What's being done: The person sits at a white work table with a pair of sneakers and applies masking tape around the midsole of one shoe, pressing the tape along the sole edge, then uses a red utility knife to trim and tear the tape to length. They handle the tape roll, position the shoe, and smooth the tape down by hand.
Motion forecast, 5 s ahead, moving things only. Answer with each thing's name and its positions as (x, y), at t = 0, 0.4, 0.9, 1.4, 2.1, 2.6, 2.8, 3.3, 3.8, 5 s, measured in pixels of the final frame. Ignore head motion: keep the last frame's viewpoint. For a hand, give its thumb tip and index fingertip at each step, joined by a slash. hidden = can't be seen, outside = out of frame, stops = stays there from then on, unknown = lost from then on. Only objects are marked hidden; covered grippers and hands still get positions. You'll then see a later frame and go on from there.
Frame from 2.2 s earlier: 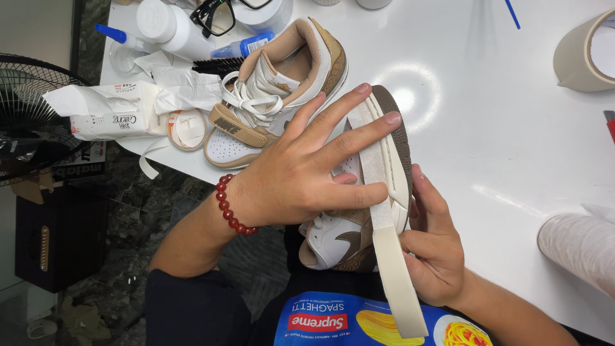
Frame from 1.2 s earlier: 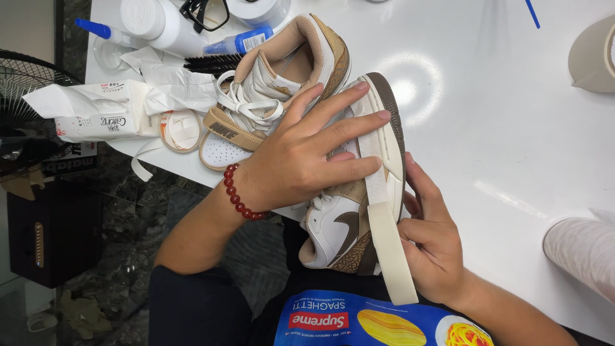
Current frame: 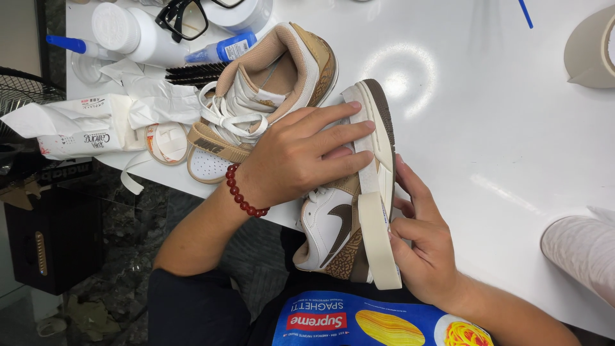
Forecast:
white and tan sneaker with masking tape: (350, 185) (348, 185) (347, 187) (347, 185) (347, 184) (346, 186) (346, 187) (342, 191) stops
narrow masking tape roll: (380, 242) (380, 240) (378, 239) (382, 238) (382, 246) (380, 244) (381, 244) (369, 239) (355, 241) (365, 240)
left hand: (354, 159)/(367, 155) (351, 164)/(363, 158) (356, 170)/(363, 158) (359, 175)/(366, 162) (349, 185)/(370, 171) (347, 184)/(364, 174) (349, 190)/(365, 179) (342, 191)/(357, 185) (343, 187)/(354, 181) (333, 189)/(352, 183)
right hand: (387, 233)/(378, 240) (385, 232)/(371, 230) (380, 233)/(365, 227) (378, 233)/(363, 221) (374, 247)/(364, 234) (373, 246)/(363, 232) (375, 246)/(367, 228) (380, 239)/(392, 244) (348, 292)/(363, 256) (351, 288)/(359, 268)

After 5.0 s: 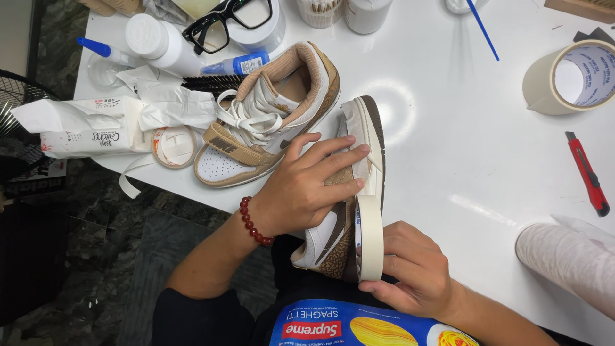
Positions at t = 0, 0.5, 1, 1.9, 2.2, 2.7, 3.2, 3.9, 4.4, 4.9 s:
white and tan sneaker with masking tape: (344, 192) (342, 194) (340, 195) (337, 199) (339, 197) (334, 193) (337, 175) (356, 184) (353, 186) (348, 197)
narrow masking tape roll: (369, 238) (366, 242) (362, 244) (359, 249) (359, 247) (355, 247) (369, 235) (375, 245) stops
large roll of plastic film: (569, 263) (569, 263) (569, 263) (569, 263) (569, 263) (569, 263) (569, 263) outside outside outside
left hand: (339, 190)/(358, 185) (343, 194)/(365, 171) (341, 197)/(359, 169) (348, 200)/(352, 159) (351, 179)/(354, 126) (358, 138)/(345, 96) (353, 117)/(348, 90) (371, 142)/(354, 87) (363, 166)/(350, 99) (365, 197)/(360, 127)
right hand: (356, 284)/(364, 265) (353, 289)/(360, 266) (353, 291)/(360, 268) (352, 296)/(358, 265) (352, 293)/(356, 265) (346, 287)/(351, 263) (352, 280)/(360, 257) (570, 269)/outside outside (580, 191)/(599, 184)

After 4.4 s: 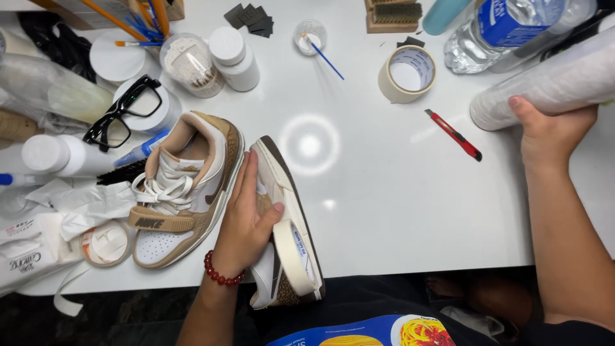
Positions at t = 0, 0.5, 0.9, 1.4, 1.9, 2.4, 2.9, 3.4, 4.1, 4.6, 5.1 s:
white and tan sneaker with masking tape: (279, 221) (277, 232) (267, 225) (270, 226) (270, 225) (260, 227) (257, 230) (258, 230) (263, 231) (264, 231) (258, 231)
narrow masking tape roll: (297, 257) (297, 257) (287, 275) (293, 281) (291, 278) (281, 275) (281, 274) (283, 273) (289, 276) (289, 276) (285, 269)
large roll of plastic film: (548, 86) (478, 120) hidden hidden hidden hidden hidden hidden hidden hidden hidden
red utility knife: (455, 136) (451, 140) (395, 155) (301, 189) (311, 193) (299, 205) (307, 209) (316, 208) (312, 207) (315, 212) (327, 190)
left hand: (278, 201)/(247, 154) (289, 225)/(263, 172) (277, 243)/(280, 224) (292, 267)/(289, 242) (289, 262)/(287, 242) (286, 267)/(279, 246) (280, 278)/(278, 249) (279, 281)/(281, 252) (286, 276)/(286, 252) (283, 267)/(285, 251) (282, 260)/(282, 242)
right hand: (510, 97)/(569, 70) (451, 151)/(458, 141) (406, 155)/(404, 149) (307, 179)/(297, 181) (319, 184)/(308, 181) (307, 203)/(295, 201) (318, 202)/(304, 203) (330, 201)/(314, 201) (321, 202)/(308, 197) (325, 208)/(313, 207) (337, 185)/(320, 179)

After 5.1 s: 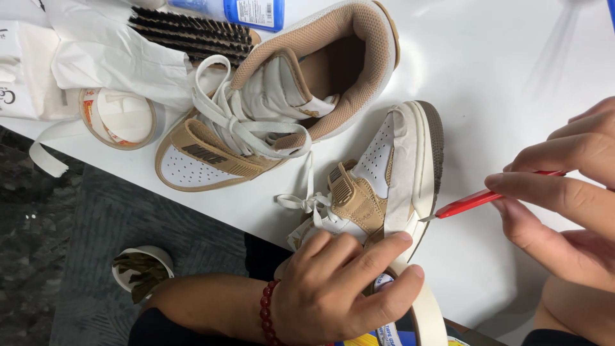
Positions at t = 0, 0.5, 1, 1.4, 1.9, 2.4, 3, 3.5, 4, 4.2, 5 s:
white and tan sneaker with masking tape: (375, 213) (379, 215) (379, 214) (380, 216) (390, 219) (389, 217) (387, 217) (387, 217) (389, 218) (390, 219) (385, 218)
narrow masking tape roll: (415, 312) (406, 312) (406, 311) (411, 312) (420, 317) (420, 315) (419, 316) (420, 319) (424, 321) (421, 322) (398, 328)
red utility knife: (479, 200) (462, 200) (461, 202) (461, 207) (445, 221) (444, 224) (469, 214) (464, 220) (461, 221) (463, 219) (452, 198)
left hand: (392, 273)/(423, 268) (398, 274)/(405, 261) (392, 275)/(398, 263) (403, 285)/(414, 263) (385, 280)/(418, 276) (387, 284)/(417, 274) (391, 295)/(412, 278) (400, 295)/(415, 278) (400, 298)/(420, 283) (398, 297)/(418, 283) (396, 297)/(410, 288)
right hand: (501, 207)/(491, 187) (466, 216)/(471, 193) (467, 223)/(471, 196) (465, 228)/(473, 203) (444, 236)/(452, 215) (445, 243)/(450, 220) (470, 233)/(479, 212) (467, 242)/(473, 216) (471, 247)/(468, 222) (478, 244)/(473, 219) (417, 226)/(445, 169)

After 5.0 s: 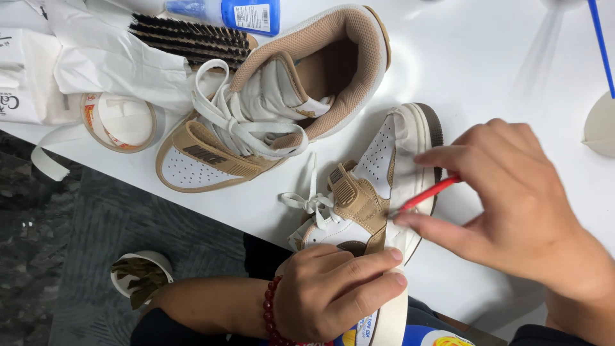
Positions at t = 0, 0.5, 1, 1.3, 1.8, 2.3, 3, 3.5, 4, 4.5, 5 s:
white and tan sneaker with masking tape: (373, 211) (370, 211) (367, 217) (368, 223) (363, 222) (370, 212) (376, 213) (377, 216) (388, 233) (375, 245) (370, 251)
narrow masking tape roll: (384, 312) (374, 331) outside outside (485, 304) (464, 271) (465, 280) (464, 291) (463, 336) outside outside
red utility knife: (434, 190) (428, 167) (467, 185) (493, 282) (518, 260) (475, 223) (479, 231) (483, 242) (493, 287) (484, 324) (484, 327)
left hand: (383, 285)/(395, 274) (387, 326)/(397, 306) (368, 328)/(369, 323) outside (396, 209)/(415, 159) (405, 216)/(424, 142) (408, 222)/(425, 144) (405, 216)/(440, 126) (417, 289)/(464, 205) (399, 302)/(431, 240) (398, 313)/(414, 259)
right hand: (403, 218)/(427, 162) (393, 209)/(410, 161) (426, 199)/(427, 168) (438, 291)/(434, 254) (453, 274)/(458, 262) (434, 258)/(428, 243) (437, 271)/(434, 253) (440, 270)/(427, 253) (438, 317)/(430, 296) outside/(418, 327) outside/(416, 329)

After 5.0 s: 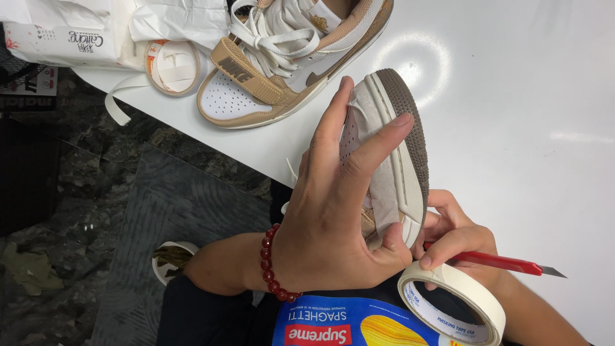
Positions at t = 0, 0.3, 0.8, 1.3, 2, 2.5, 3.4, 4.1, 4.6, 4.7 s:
white and tan sneaker with masking tape: (377, 183) (374, 181) (368, 179) (367, 171) (382, 160) (381, 151) (376, 142) stops
narrow masking tape roll: (451, 304) (449, 306) (449, 306) (455, 286) (473, 252) (459, 245) (416, 259) (413, 265) (411, 270) (406, 275)
red utility knife: (500, 261) (502, 268) (500, 264) (497, 239) (519, 209) (546, 224) (494, 230) (497, 244) (468, 227) (465, 232)
left hand: (399, 222)/(397, 129) (393, 217)/(396, 126) (388, 219)/(390, 119) (389, 162)/(382, 90) (408, 169)/(388, 34) (402, 138)/(400, 54) (421, 207)/(417, 200) (418, 217)/(410, 211) (398, 233)/(393, 208) (395, 234)/(389, 211)
right hand: (429, 287)/(428, 268) (425, 287)/(427, 271) (425, 285)/(427, 269) (430, 268)/(430, 247) (445, 227)/(443, 209) (456, 211)/(461, 195) (412, 218)/(418, 205) (416, 222)/(423, 212) (405, 230)/(404, 221) (403, 236)/(402, 227)

